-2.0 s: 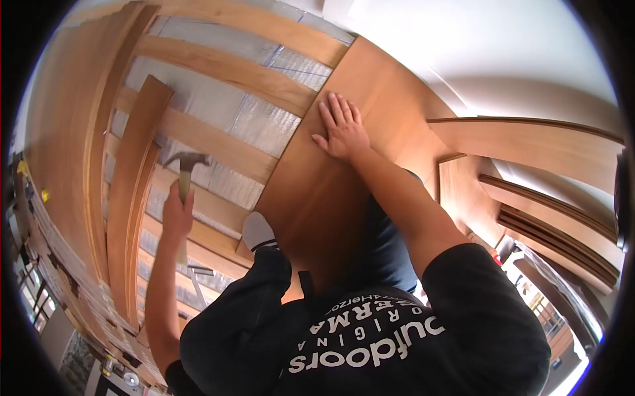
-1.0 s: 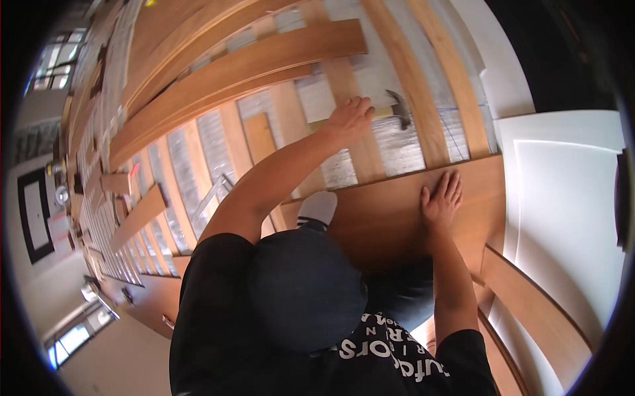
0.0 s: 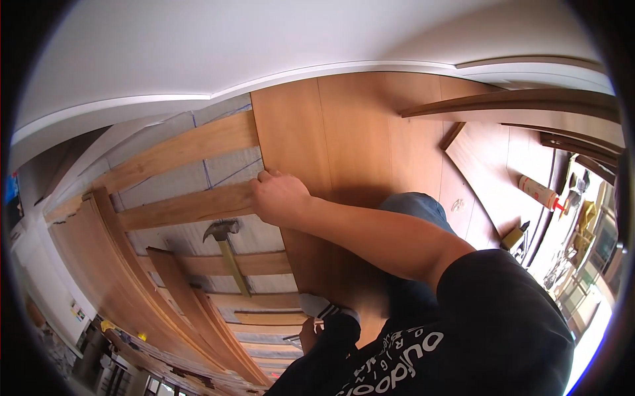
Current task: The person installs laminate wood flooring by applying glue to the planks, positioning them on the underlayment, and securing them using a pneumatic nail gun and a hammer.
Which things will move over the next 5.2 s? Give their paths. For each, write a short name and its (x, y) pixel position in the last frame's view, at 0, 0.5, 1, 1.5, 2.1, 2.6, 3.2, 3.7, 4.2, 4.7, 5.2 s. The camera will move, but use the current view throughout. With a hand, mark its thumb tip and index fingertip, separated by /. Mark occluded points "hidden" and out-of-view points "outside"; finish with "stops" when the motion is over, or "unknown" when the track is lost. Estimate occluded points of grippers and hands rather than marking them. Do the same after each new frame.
yellow-green pneumatic nail gun: (515, 238) (514, 238) (514, 238) (513, 239) (515, 234) (516, 237) (254, 317) (234, 242) (234, 227) (234, 214) (217, 166)
left hand: (320, 326)/(314, 317) (339, 320)/(329, 312) unknown
right hand: (261, 200)/(264, 192) (264, 186)/(269, 177) (349, 197)/(338, 184) (518, 251)/(519, 247) (502, 236)/(521, 220) (510, 233)/(516, 230) (320, 315)/(325, 266) (272, 236)/(275, 211) (274, 219)/(273, 200) (274, 206)/(274, 184) (246, 150)/(249, 132)

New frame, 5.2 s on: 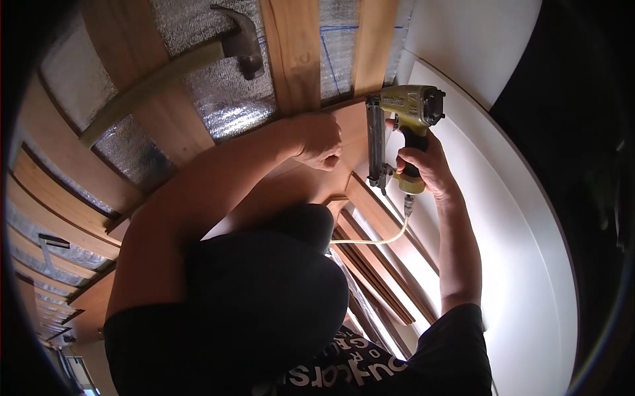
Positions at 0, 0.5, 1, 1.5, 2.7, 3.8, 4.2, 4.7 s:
yellow-green pneumatic nail gun: (407, 131) (410, 126) (421, 128) (417, 121) (232, 206) (282, 207) (277, 270) (226, 291)
left hand: (328, 158)/(315, 152) (326, 156)/(316, 153) (327, 157)/(315, 153) (324, 154)/(315, 151) (221, 226)/(226, 211) (220, 214)/(210, 214) (188, 214)/(182, 212) (136, 285)/(148, 285)
right hand: (405, 152)/(394, 124) (405, 145)/(398, 126) (416, 149)/(409, 125) (414, 138)/(404, 120) (230, 244)/(231, 213) (264, 239)/(265, 203) (271, 296)/(270, 261) (235, 305)/(228, 285)

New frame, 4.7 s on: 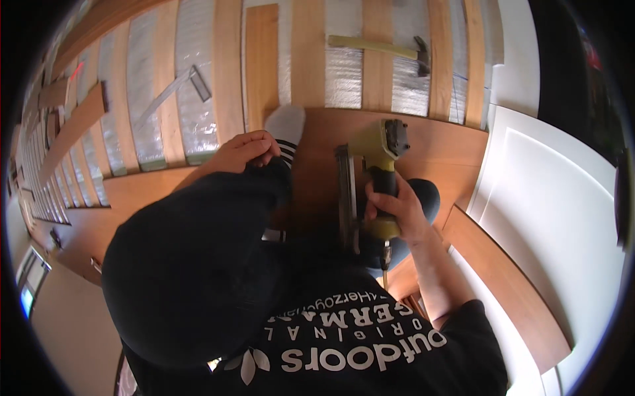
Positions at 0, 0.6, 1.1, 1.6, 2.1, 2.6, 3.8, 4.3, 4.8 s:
yellow-green pneumatic nail gun: (375, 176) (333, 124) (320, 108) (333, 116) (355, 121) (284, 122) (258, 127) (261, 117) (362, 110)
left hand: (268, 145)/(272, 160) (303, 159)/(307, 156) (301, 158)/(315, 161) (296, 159)/(301, 165) (296, 156)/(302, 156) (177, 171)/(176, 168) (162, 195)/(161, 191) stops
right hand: (373, 198)/(374, 180) (328, 146)/(331, 124) (312, 131)/(313, 115) (324, 136)/(325, 121) (343, 142)/(349, 129) (293, 149)/(287, 117) (267, 141)/(263, 133) (270, 128)/(267, 120) (361, 154)/(363, 118)

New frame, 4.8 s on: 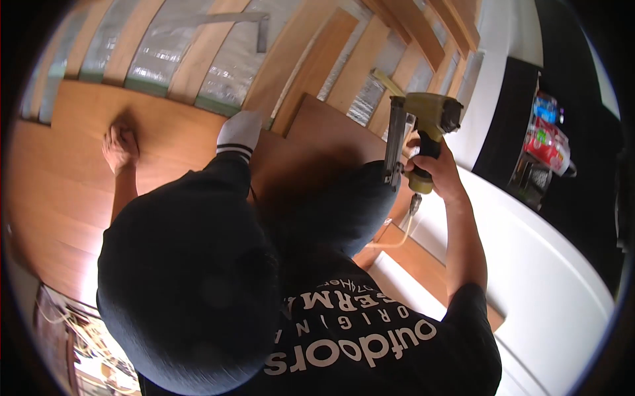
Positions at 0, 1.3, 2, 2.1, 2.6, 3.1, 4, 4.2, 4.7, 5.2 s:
claw hammer with yellow-green handle: (387, 82) (394, 95) (394, 108) (388, 105) (384, 102) (352, 78) outside hidden hidden hidden
yellow-green pneumatic nail gun: (422, 134) (379, 211) (446, 143) (437, 133) (389, 101) (365, 77) outside hidden hidden hidden
glue bottle with red cap: hidden (325, 308) (325, 308) (325, 308) (325, 308) (358, 299) (500, 234) (503, 306) outside hidden
left hand: (124, 128)/(124, 125) (378, 92)/(380, 84) (395, 110)/(389, 110) (391, 99)/(386, 104) (389, 92)/(392, 99) (362, 80)/(366, 84) outside unknown
right hand: (413, 158)/(414, 138) (358, 229)/(382, 211) (429, 147)/(443, 145) (421, 134)/(440, 130) (362, 230)/(370, 230) (363, 273)/(375, 271) (459, 258)/(473, 235) (463, 310)/(474, 278) (454, 392)/(466, 361) outside

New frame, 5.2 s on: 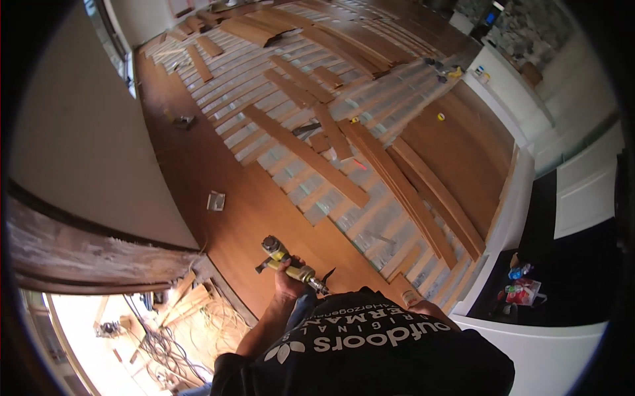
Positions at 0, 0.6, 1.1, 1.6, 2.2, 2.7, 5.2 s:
claw hammer with yellow-green handle: (281, 268) (225, 239) (191, 202) (168, 151) (166, 109) (166, 85) (174, 75)
yellow-green pneumatic nail gun: (286, 260) (222, 229) (191, 195) (170, 145) (167, 108) (166, 83) (179, 74)
glue bottle with red cap: (412, 299) (370, 261) (296, 153) (286, 164) (249, 102) (223, 138) hidden
left hand: (290, 261)/(296, 259) (222, 230)/(228, 227) (188, 195)/(194, 190) (166, 146)/(172, 143) (166, 107)/(170, 105) (166, 82)/(169, 81) (180, 73)/(182, 74)
right hand: (406, 310)/(411, 308) (368, 272)/(371, 273) (300, 172)/(309, 173) (289, 179)/(296, 181) (247, 118)/(255, 121) (221, 156)/(225, 160) (178, 115)/(180, 124)

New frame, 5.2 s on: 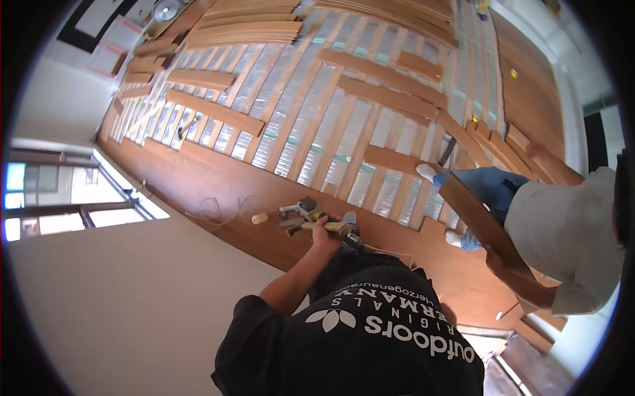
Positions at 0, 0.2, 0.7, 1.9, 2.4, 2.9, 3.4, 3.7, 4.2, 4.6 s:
claw hammer with yellow-green handle: (316, 227) (330, 229) (358, 258) (394, 203) (388, 210) (390, 211) (391, 193) (380, 183) (367, 184) (373, 185)
yellow-green pneumatic nail gun: (325, 220) (339, 221) (362, 251) (400, 200) (395, 204) (396, 202) (454, 209) (457, 225) (452, 212) (453, 213)
glue bottle with red cap: hidden hidden (436, 295) (438, 264) (434, 253) stops
left hand: (324, 216)/(332, 216) (341, 220)/(349, 220) (362, 247)/(369, 248) (399, 201)/(403, 202) (392, 206)/(396, 204) (395, 212)/(395, 200) (392, 200)/(394, 197) (384, 186)/(384, 181) (373, 184)/(370, 182) (380, 188)/(376, 187)
right hand: (427, 296)/(438, 302) (427, 314)/(434, 319) (426, 306)/(433, 305) (432, 274)/(441, 274) (434, 254)/(439, 254) (393, 222)/(394, 211) (448, 223)/(452, 218) (457, 235)/(461, 232) (455, 224)/(455, 215) (455, 222)/(455, 214)

